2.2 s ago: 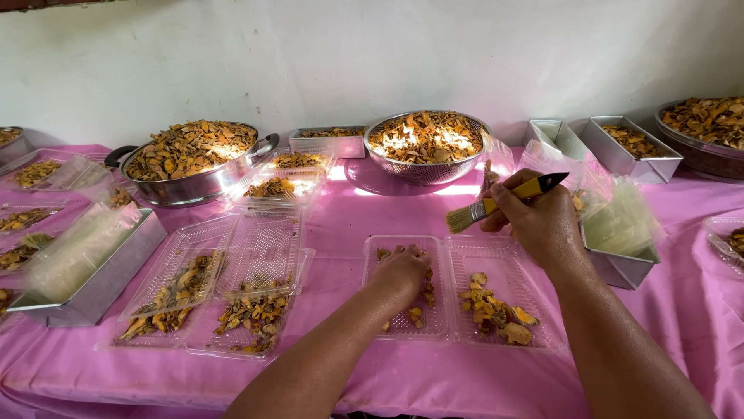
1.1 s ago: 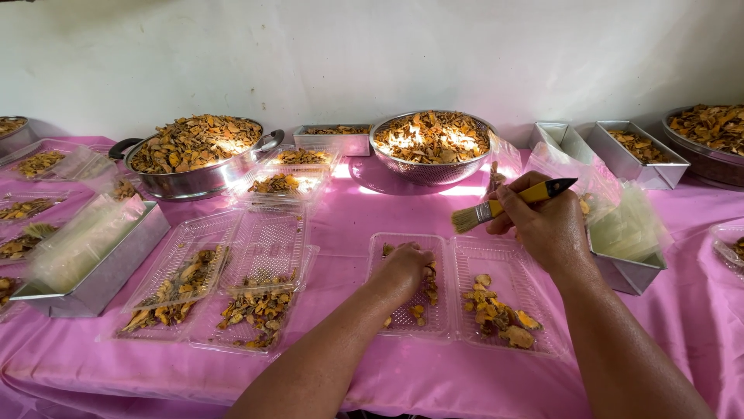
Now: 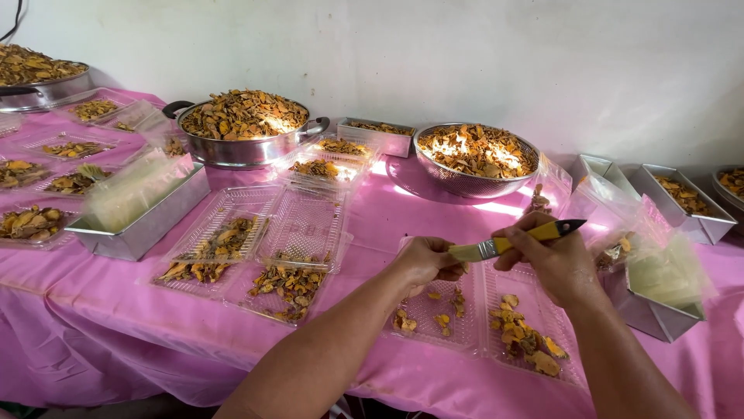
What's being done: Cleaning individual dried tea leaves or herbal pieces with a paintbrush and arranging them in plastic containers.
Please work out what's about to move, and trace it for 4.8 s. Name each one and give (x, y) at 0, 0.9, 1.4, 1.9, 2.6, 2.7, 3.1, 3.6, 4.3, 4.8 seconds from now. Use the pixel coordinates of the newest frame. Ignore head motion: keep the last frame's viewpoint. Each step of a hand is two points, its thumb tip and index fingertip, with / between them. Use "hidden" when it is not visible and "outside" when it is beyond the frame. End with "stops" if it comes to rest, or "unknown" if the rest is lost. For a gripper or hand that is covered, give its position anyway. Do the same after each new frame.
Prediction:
yellow-handled paintbrush: (516, 241) (549, 226) (530, 238) (570, 217) (576, 217) (578, 218) (573, 220) (572, 221) (561, 225) (552, 229)
left hand: (462, 257)/(462, 255) (460, 248)/(466, 245) (460, 254)/(465, 251) (470, 255)/(468, 253) (502, 295)/(514, 297) (483, 290)/(499, 288) (457, 301)/(458, 282) (447, 334)/(457, 304) (447, 311)/(455, 304) (454, 283)/(456, 278)
right hand: (510, 229)/(508, 237) (542, 212)/(542, 220) (524, 221)/(521, 231) (563, 203)/(564, 212) (570, 201)/(564, 209) (570, 201)/(565, 209) (564, 205)/(559, 211) (563, 206)/(558, 214) (548, 211)/(544, 221) (539, 214)/(534, 220)

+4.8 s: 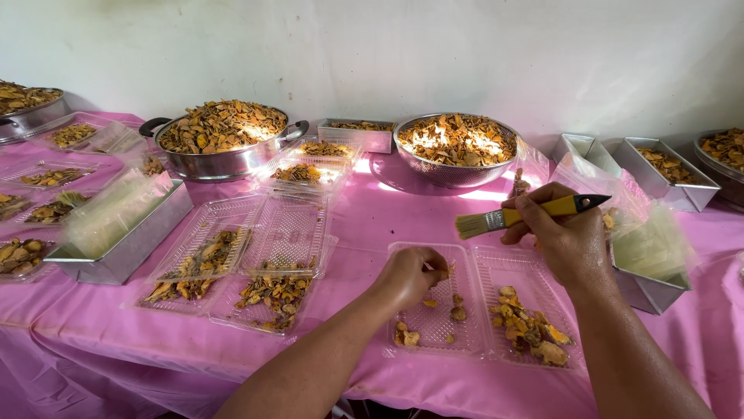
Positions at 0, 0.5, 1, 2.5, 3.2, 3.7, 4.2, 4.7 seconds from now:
yellow-handled paintbrush: (532, 213) (518, 213) (566, 198) (551, 205) (553, 292) (535, 263) (522, 243) (574, 216)
small dried orange herbal piece: (449, 269) (444, 240) (464, 248) hidden hidden hidden hidden hidden
small dried herbal piece: hidden hidden hidden hidden hidden hidden (443, 247) (484, 235)
left hand: (444, 275)/(446, 270) (439, 246)/(439, 244) (463, 251)/(459, 245) (446, 350)/(469, 312) (451, 329)/(463, 327) (439, 322)/(445, 321) (446, 246)/(452, 241) (474, 239)/(479, 237)
right hand: (518, 199)/(514, 206) (503, 202)/(499, 207) (556, 183)/(551, 190) (539, 190)/(532, 201) (554, 284)/(531, 289) (570, 300)/(578, 302) (508, 232)/(504, 229) (558, 198)/(558, 201)

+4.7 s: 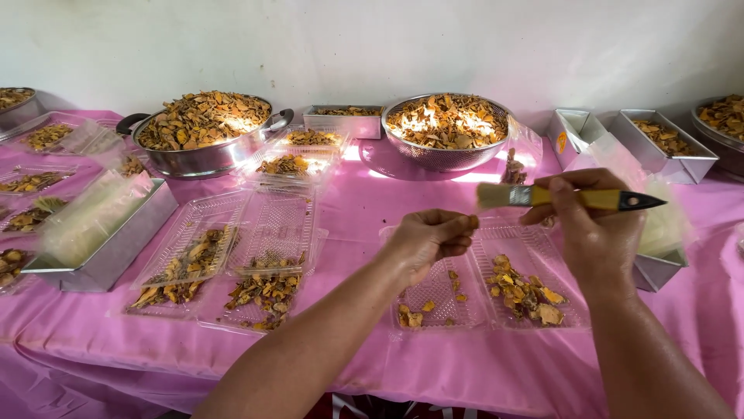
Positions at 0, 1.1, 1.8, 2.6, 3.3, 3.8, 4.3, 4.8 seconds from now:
yellow-handled paintbrush: (567, 198) (565, 202) (557, 204) (555, 206) (517, 218) (547, 203) (561, 199) (570, 196)
left hand: (466, 226)/(470, 223) (431, 311)/(435, 277) (435, 297)/(438, 276) (425, 285)/(440, 293) (451, 240)/(446, 237) (454, 234)/(456, 231) (456, 287)/(472, 287) (473, 272)/(494, 280)
right hand: (551, 180)/(550, 182) (549, 184)/(550, 189) (540, 189)/(544, 194) (539, 190)/(542, 194) (505, 203)/(503, 205) (529, 189)/(532, 191) (545, 183)/(544, 190) (554, 180)/(558, 186)

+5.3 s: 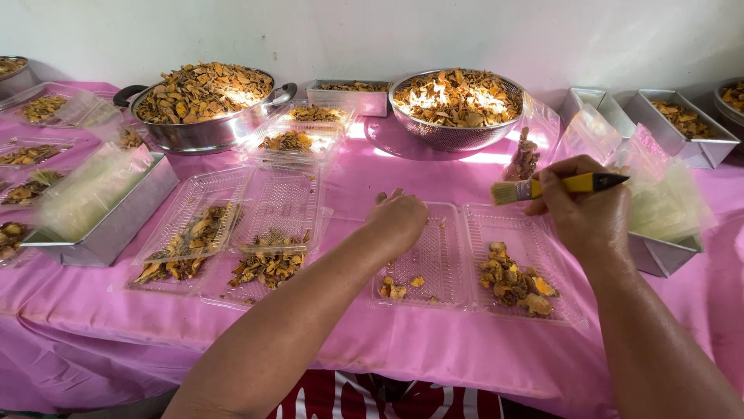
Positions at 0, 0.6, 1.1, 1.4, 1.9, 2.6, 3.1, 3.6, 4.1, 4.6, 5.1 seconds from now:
yellow-handled paintbrush: (558, 186) (559, 189) (540, 189) (555, 183) (589, 173) (589, 176) (591, 176) (583, 176) (581, 177) (503, 216) (560, 184)
round dried herbal slice: (398, 214) (398, 213) (453, 196) (461, 197) hidden hidden hidden hidden hidden hidden hidden
dried yellow herbal slice: hidden hidden hidden hidden hidden hidden hidden (407, 298) (400, 295) (422, 229) (446, 241)
left hand: (396, 237)/(412, 233) (394, 248)/(410, 235) (448, 206)/(446, 188) (457, 205)/(460, 190) (502, 256)/(534, 241) (418, 294)/(439, 283) (382, 290)/(402, 306) (386, 290)/(428, 303) (393, 291)/(400, 308) (420, 218)/(417, 208) (445, 233)/(446, 225)
right hand: (540, 174)/(543, 178) (541, 176)/(541, 180) (530, 181)/(523, 178) (546, 168)/(545, 172) (577, 151)/(577, 162) (573, 156)/(574, 164) (573, 155)/(576, 165) (568, 157)/(567, 165) (566, 159)/(565, 168) (490, 202)/(491, 211) (545, 167)/(543, 176)

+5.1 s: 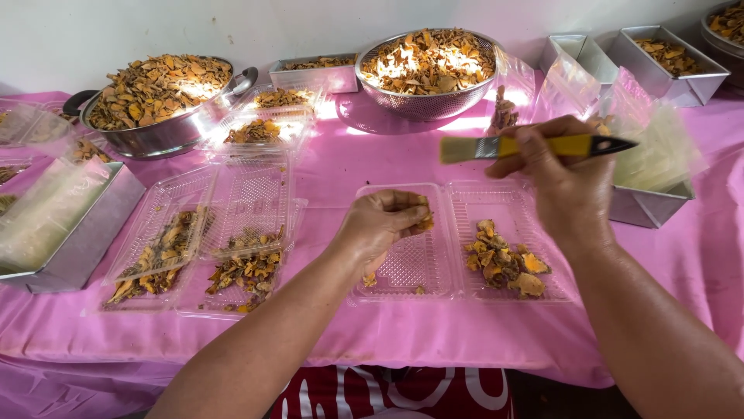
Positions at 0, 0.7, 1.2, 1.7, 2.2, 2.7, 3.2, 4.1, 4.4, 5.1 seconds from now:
yellow-handled paintbrush: (536, 147) (561, 133) (552, 136) (561, 130) (571, 129) (561, 134) (559, 135) (569, 132) (570, 128) (554, 140)
small dried herbal chip: hidden hidden (398, 205) (461, 188) (503, 241) stops
thin dried herbal sliver: (372, 254) (372, 254) (372, 254) (372, 254) hidden hidden hidden (456, 192) hidden hidden
left hand: (423, 212)/(424, 203) (402, 197)/(408, 191) (384, 218)/(390, 215) (455, 195)/(459, 191) (403, 245)/(402, 247) (365, 276)/(378, 265) (354, 243)/(371, 255) (445, 193)/(447, 186) (468, 227)/(482, 237) (365, 242)/(376, 222)
right hand: (518, 130)/(517, 140) (544, 112)/(545, 126) (535, 117)/(538, 132) (544, 113)/(547, 124) (553, 106)/(559, 121) (541, 112)/(546, 126) (540, 113)/(545, 126) (553, 107)/(558, 123) (551, 106)/(556, 120) (534, 120)/(536, 131)

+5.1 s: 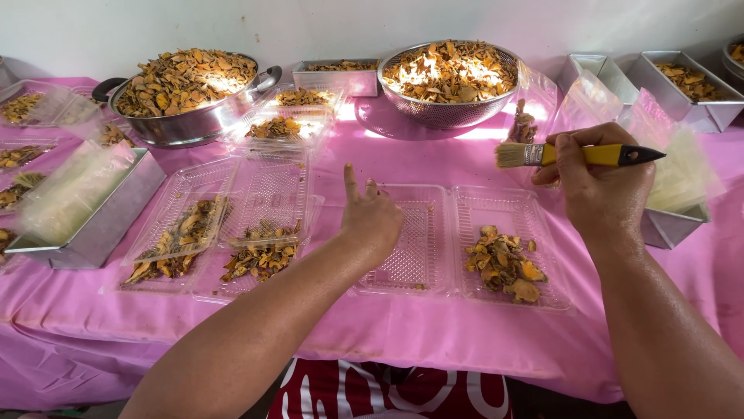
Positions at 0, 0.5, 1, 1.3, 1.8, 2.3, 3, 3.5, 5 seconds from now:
yellow-handled paintbrush: (578, 155) (573, 157) (569, 159) (567, 161) (564, 163) (563, 163) (546, 178) (595, 144) (543, 171)
left hand: (380, 243)/(391, 224) (365, 242)/(377, 237) (351, 249)/(361, 258) (351, 259)/(370, 258) (360, 250)/(378, 252) (351, 244)/(402, 230) (446, 192)/(444, 177) (511, 224)/(511, 211) (421, 236)/(428, 225)
right hand: (559, 134)/(559, 145) (553, 140)/(556, 150) (551, 141)/(555, 150) (548, 146)/(553, 154) (545, 148)/(549, 157) (543, 149)/(549, 157) (535, 164)/(538, 172) (581, 121)/(582, 139) (535, 159)/(536, 169)

